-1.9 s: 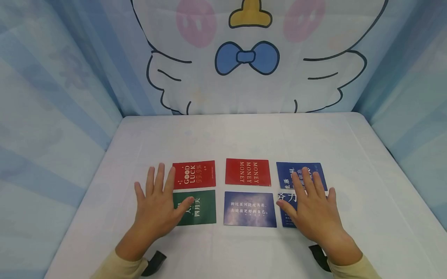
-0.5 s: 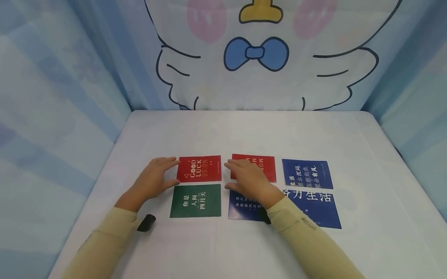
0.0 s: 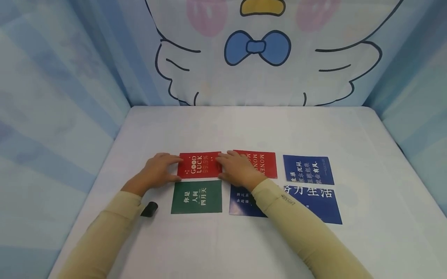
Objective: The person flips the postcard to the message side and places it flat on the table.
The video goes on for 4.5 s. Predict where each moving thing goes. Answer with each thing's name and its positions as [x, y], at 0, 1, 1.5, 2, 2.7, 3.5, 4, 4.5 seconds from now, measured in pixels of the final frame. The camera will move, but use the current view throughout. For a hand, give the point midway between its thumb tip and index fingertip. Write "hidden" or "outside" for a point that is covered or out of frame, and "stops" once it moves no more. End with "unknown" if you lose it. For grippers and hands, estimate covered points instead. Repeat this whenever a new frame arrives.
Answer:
left hand: [183, 170] [183, 170] [185, 171] [186, 169] [178, 155] [179, 154] [181, 160] [182, 160]
right hand: [219, 168] [217, 169] [217, 171] [215, 170] [217, 156] [217, 153] [216, 159] [216, 160]

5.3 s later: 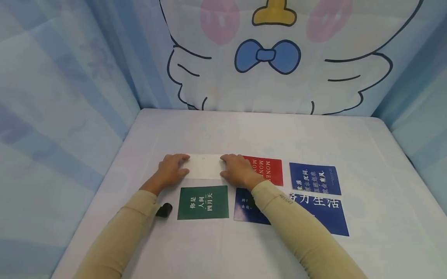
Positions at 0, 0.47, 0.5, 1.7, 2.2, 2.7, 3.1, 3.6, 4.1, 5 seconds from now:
red MONEY postcard: [261, 170] [261, 170] [261, 170] [261, 170] [261, 170] [260, 168] [259, 165] [255, 165] [254, 168] [252, 170]
left hand: [190, 163] [218, 161] [220, 162] [246, 172] [246, 171] [243, 162] [237, 154] [236, 157] [237, 164] [236, 165]
right hand: [222, 165] [246, 166] [249, 166] [278, 175] [278, 174] [281, 168] [284, 157] [278, 162] [275, 167] [272, 168]

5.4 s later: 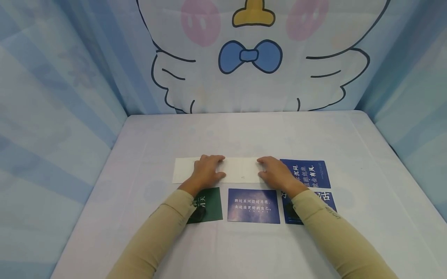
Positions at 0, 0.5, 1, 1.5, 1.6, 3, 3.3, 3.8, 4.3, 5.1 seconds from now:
blue postcard with vertical text: [305, 174] [305, 174] [305, 174] [305, 174] [305, 174] [297, 169] [294, 168] [292, 164] [290, 164] [290, 167]
left hand: [226, 165] [226, 164] [227, 164] [244, 163] [249, 163] [278, 167] [276, 161] [268, 154] [270, 158] [273, 163]
right hand: [260, 165] [259, 164] [259, 164] [279, 166] [285, 167] [308, 172] [309, 169] [319, 156] [313, 156] [309, 161]

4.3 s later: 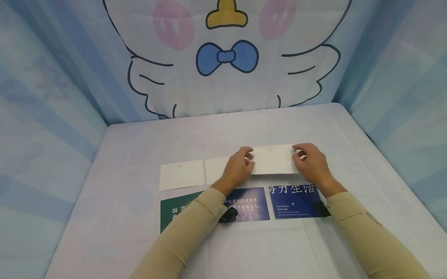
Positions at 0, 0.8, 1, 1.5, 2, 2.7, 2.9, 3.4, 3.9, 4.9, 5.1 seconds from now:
blue postcard with large characters: [296, 201] [296, 201] [296, 201] [296, 201] [296, 201] [296, 201] [296, 201] [296, 201] [295, 201] [299, 192] [298, 187]
left hand: [254, 156] [258, 161] [258, 159] [259, 161] [258, 160] [266, 164] [272, 172] [279, 196] [280, 202] [276, 183] [273, 175]
right hand: [295, 150] [293, 156] [292, 157] [292, 157] [291, 157] [294, 156] [302, 160] [308, 190] [306, 202] [319, 186] [322, 178]

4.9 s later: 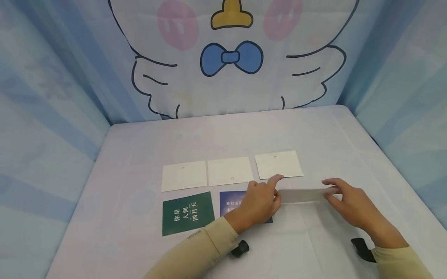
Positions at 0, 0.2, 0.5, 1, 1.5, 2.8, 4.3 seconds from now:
blue postcard with large characters: [303, 195] [302, 190] [302, 185] [298, 186] [296, 191] [290, 196] [291, 193]
left hand: [281, 186] [277, 178] [277, 178] [276, 184] [275, 190] [275, 195] [234, 206]
right hand: [323, 189] [327, 181] [331, 178] [323, 183] [316, 188] [309, 192] [281, 195]

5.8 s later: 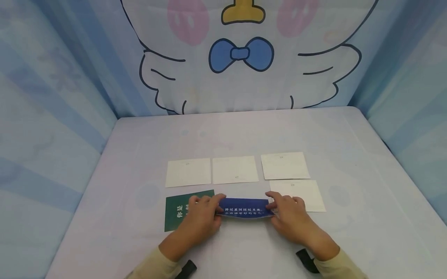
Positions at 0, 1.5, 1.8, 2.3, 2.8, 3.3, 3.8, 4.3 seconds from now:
purple-blue postcard with two text lines: [245, 208] [243, 200] stops
left hand: [224, 205] [225, 198] [225, 200] [224, 199] [225, 200] [219, 210] [189, 219] [184, 216]
right hand: [271, 203] [265, 196] [263, 197] [260, 197] [261, 197] [246, 204] [215, 215] [209, 215]

